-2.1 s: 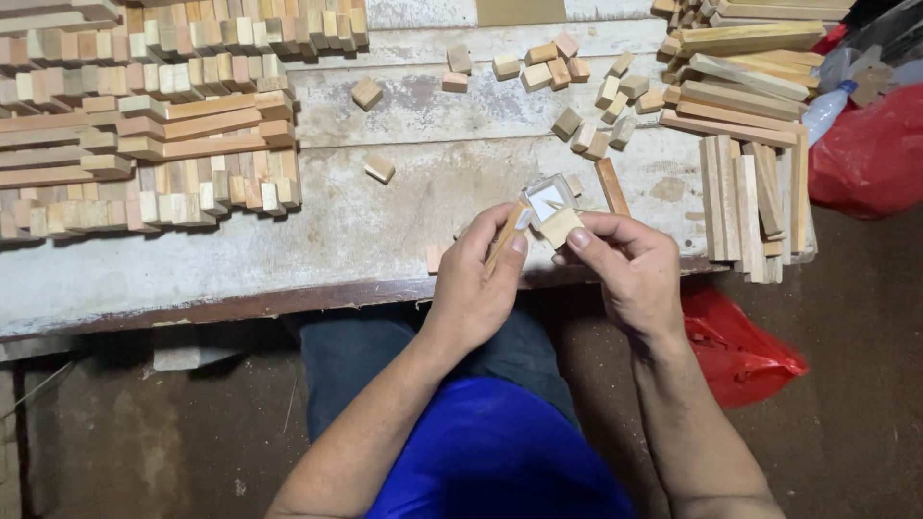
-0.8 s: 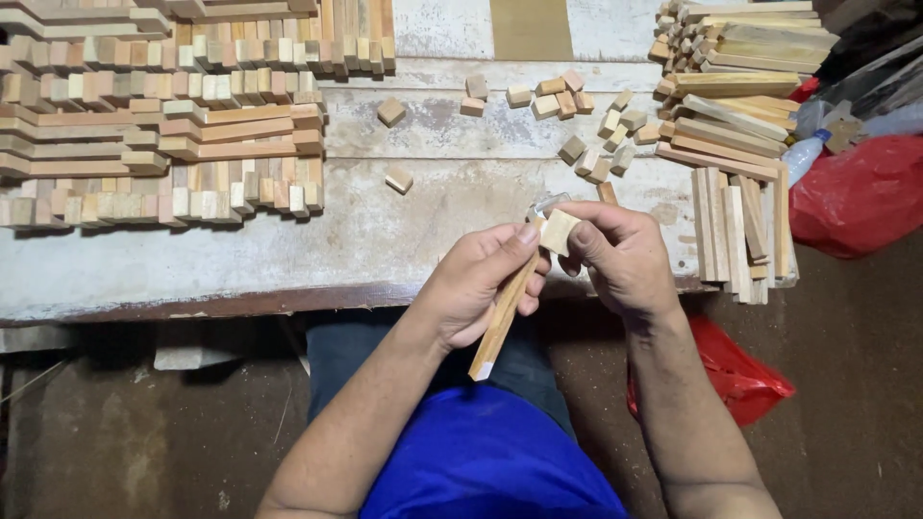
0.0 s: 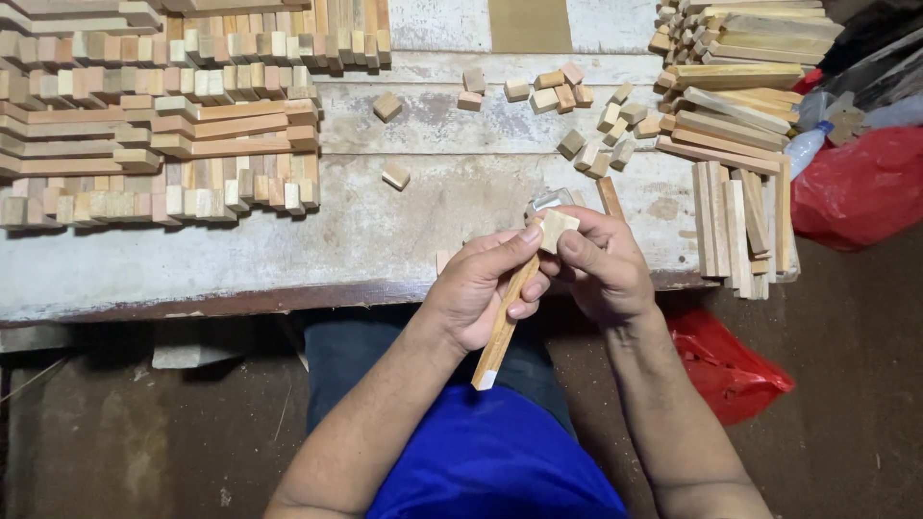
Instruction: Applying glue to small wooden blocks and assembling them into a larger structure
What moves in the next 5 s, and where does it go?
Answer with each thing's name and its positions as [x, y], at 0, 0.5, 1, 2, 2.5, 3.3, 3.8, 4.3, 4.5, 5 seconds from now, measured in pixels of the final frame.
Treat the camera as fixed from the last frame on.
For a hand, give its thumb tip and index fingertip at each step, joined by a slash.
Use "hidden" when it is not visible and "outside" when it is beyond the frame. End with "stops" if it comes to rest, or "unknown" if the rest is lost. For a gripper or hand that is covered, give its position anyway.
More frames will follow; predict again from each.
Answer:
orange-brown wooden strip: [508, 313] [515, 293] [514, 277] [431, 205] [455, 200] [495, 254] [496, 269] [498, 272] [504, 276] [504, 278]
pale wooden block: [557, 232] [535, 196] [526, 182] [471, 275] [469, 267] [500, 327] [497, 341] [497, 351] [504, 355] [507, 356]
pale wooden block: [544, 99] [544, 99] [544, 99] [544, 99] [538, 94] [531, 171] [526, 184] [526, 191] [528, 195] [516, 186]
left hand: [539, 231]/[557, 246] [520, 201]/[543, 219] [513, 200]/[542, 211] [424, 154]/[439, 169] [461, 143]/[465, 160] [500, 184]/[518, 194] [509, 190]/[522, 209] [513, 195]/[525, 216] [513, 195]/[529, 217] [501, 199]/[524, 208]
right hand: [562, 232]/[533, 213] [537, 195]/[525, 205] [523, 180]/[520, 196] [563, 210]/[566, 177] [543, 106]/[539, 85] [538, 179]/[541, 150] [530, 189]/[525, 162] [530, 195]/[504, 185] [531, 188]/[509, 182] [511, 182]/[518, 199]

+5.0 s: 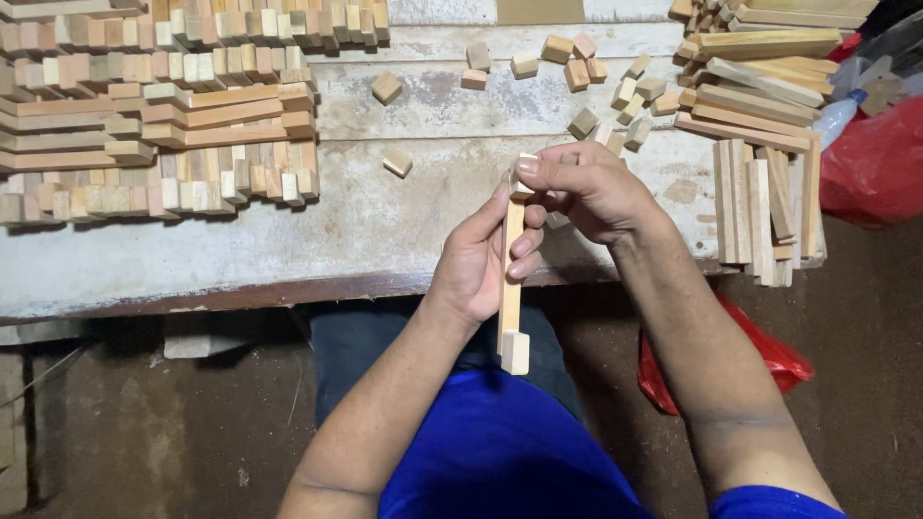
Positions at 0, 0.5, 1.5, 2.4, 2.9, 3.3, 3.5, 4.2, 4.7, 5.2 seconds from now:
orange-brown wooden strip: [512, 271] [506, 271] [509, 267] [481, 219] [403, 153] outside outside outside stops
pale wooden block: [515, 352] [510, 350] [518, 348] [537, 268] hidden hidden hidden hidden outside outside
pale wooden block: [524, 174] [517, 172] [511, 174] [431, 149] [342, 122] outside outside outside outside outside
left hand: [508, 187]/[532, 196] [504, 185]/[527, 196] [496, 181]/[529, 185] [469, 194]/[471, 176] [390, 145]/[390, 129] [317, 126]/[328, 110] [300, 114]/[319, 99] [305, 106]/[313, 91] [435, 119]/[433, 98] [629, 165]/[621, 143]
right hand: [519, 168]/[526, 186] [512, 168]/[526, 188] [505, 174]/[508, 190] [490, 198]/[495, 172] [414, 189]/[424, 166] outside outside outside [499, 89]/[495, 75] [712, 69]/[704, 79]

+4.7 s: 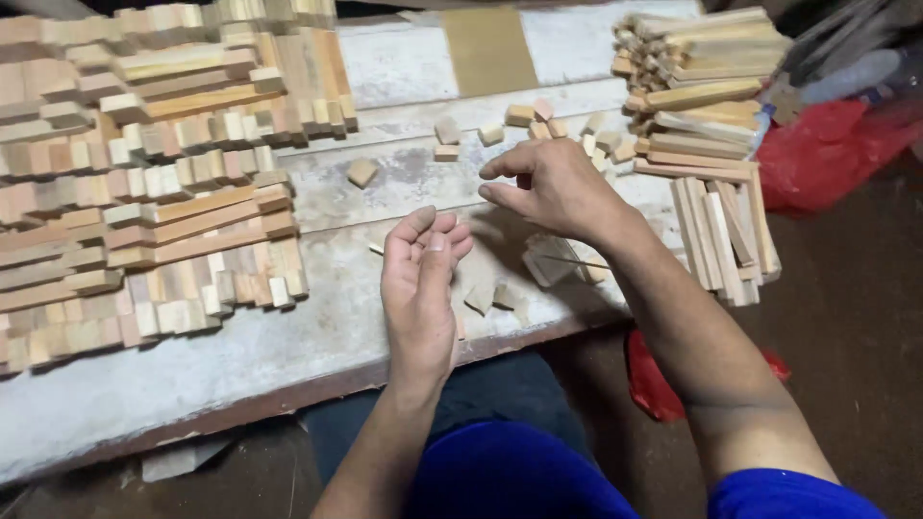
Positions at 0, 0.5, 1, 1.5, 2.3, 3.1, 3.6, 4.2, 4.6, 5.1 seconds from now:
yellow wooden strip: [701, 95] [701, 95] [714, 112] [583, 258] [527, 303] [509, 310] [531, 322] [526, 306] [515, 287] [514, 287]
thin glue applicator stick: [577, 261] hidden hidden hidden [608, 295] [594, 287] [621, 284] [630, 325] [622, 405] [621, 404]
left hand: [438, 239]/[429, 212] [627, 255]/[612, 230] [618, 255]/[606, 232] [630, 268]/[612, 237] [555, 287]/[542, 270] [520, 297]/[527, 285] [546, 305]/[555, 288] [533, 283]/[548, 275] [518, 267]/[530, 258] [515, 268]/[527, 253]
right hand: [488, 189]/[482, 176] [671, 139]/[666, 147] [685, 118]/[672, 133] [590, 353]/[587, 349] [629, 292]/[630, 286] [606, 288]/[603, 295] [633, 282]/[627, 285] [634, 308]/[624, 312] [613, 383]/[602, 369] [608, 379]/[599, 364]

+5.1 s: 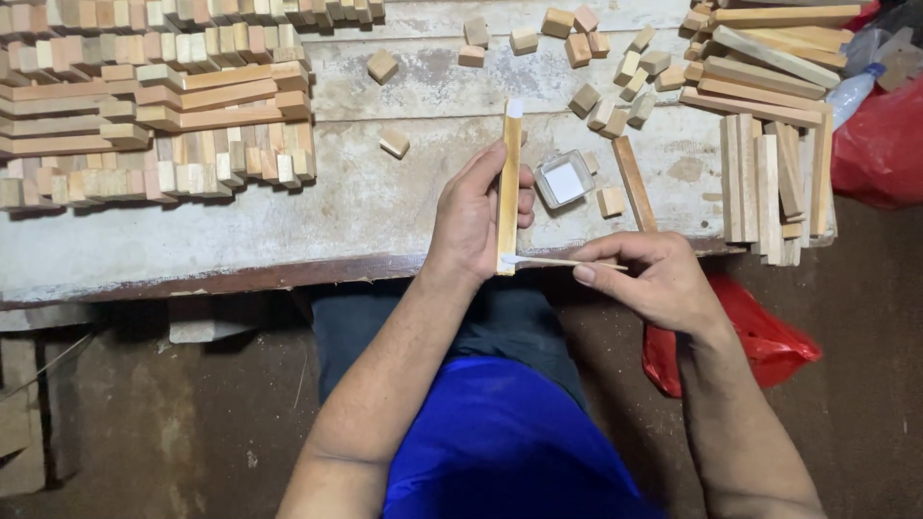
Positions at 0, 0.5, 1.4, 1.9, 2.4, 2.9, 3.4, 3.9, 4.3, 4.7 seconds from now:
yellow wooden strip: [509, 187] [515, 190] [523, 192] [520, 193] [526, 218] [525, 249] [538, 251] [532, 247] [534, 239] [534, 239]
thin glue applicator stick: [567, 262] [601, 188] [599, 173] stops
pale wooden block: [627, 68] [627, 68] [623, 69] [620, 70] [572, 146] [577, 166] [580, 162] [552, 152] [551, 144] [547, 147]
left hand: [502, 150]/[521, 141] [512, 146]/[528, 144] [528, 139]/[542, 138] [530, 136]/[540, 136] [552, 160]/[563, 165] [556, 173]/[569, 185] [550, 164]/[575, 189] [535, 164]/[569, 176] [522, 161]/[578, 174] [532, 163]/[576, 176]
right hand: [579, 271]/[573, 255] [605, 200]/[599, 191] [608, 47]/[651, 71] [636, 74]/[637, 85] [587, 152]/[593, 149] [595, 163]/[564, 153] [581, 159]/[555, 166] [548, 141]/[551, 165] [548, 129]/[560, 158] [543, 130]/[561, 156]

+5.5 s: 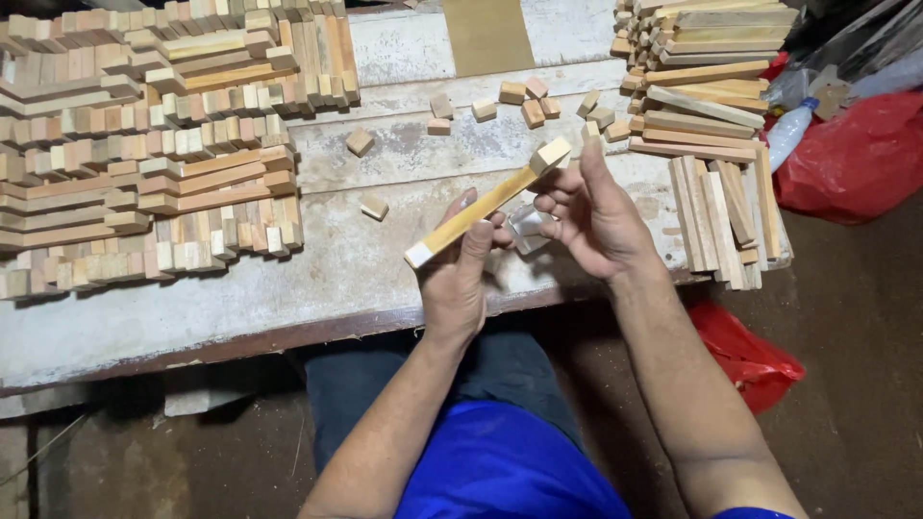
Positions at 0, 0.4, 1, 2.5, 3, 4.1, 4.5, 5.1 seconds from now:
yellow wooden strip: [479, 211] [440, 218] [442, 244] [475, 298] [474, 300] [474, 296] [476, 295] [444, 259]
pale wooden block: [549, 156] [511, 254] [453, 314] [481, 371] [479, 374] [479, 367] [485, 366] [478, 322]
pale wooden block: [485, 110] [485, 110] [495, 135] [494, 221] [499, 223] [474, 207] [473, 209] [414, 181]
left hand: [485, 224]/[477, 196] [419, 202]/[444, 201] [435, 203]/[445, 196] [477, 226]/[496, 236] [479, 226]/[496, 239] [465, 218]/[487, 223] [465, 221]/[487, 225] [422, 217]/[444, 198]
right hand: [593, 142]/[547, 185] [498, 126]/[498, 100] [495, 140]/[496, 124] [508, 221]/[494, 205] [509, 230]/[489, 224] [473, 218]/[467, 223] [471, 211]/[469, 222] [459, 211]/[463, 191]

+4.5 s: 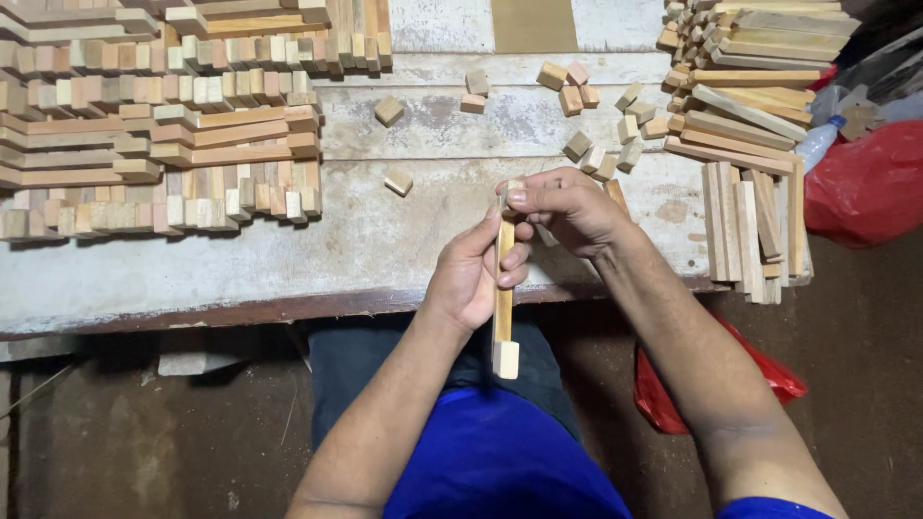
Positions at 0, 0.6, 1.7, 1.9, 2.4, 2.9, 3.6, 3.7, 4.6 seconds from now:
yellow wooden strip: [503, 285] [471, 247] [423, 10] [406, 9] [397, 11] [389, 2] outside outside [423, 2]
pale wooden block: [506, 359] [499, 316] [438, 66] [420, 59] [409, 59] [401, 55] [401, 54] [402, 54] [423, 47]
pale wooden block: [512, 196] [443, 164] outside outside outside outside outside outside outside
left hand: [501, 208]/[523, 215] [458, 199]/[481, 182] [360, 126]/[364, 109] [371, 114]/[375, 101] [373, 103]/[376, 92] [373, 102]/[376, 92] [371, 104]/[377, 94] [372, 105]/[378, 95] [588, 166]/[590, 152]
right hand: [510, 198]/[504, 210] [503, 198]/[506, 177] [433, 19]/[451, 24] [416, 32]/[431, 32] [406, 20]/[426, 25] [400, 19]/[415, 26] [404, 17]/[413, 22] [403, 17]/[413, 24] [685, 119]/[687, 112]

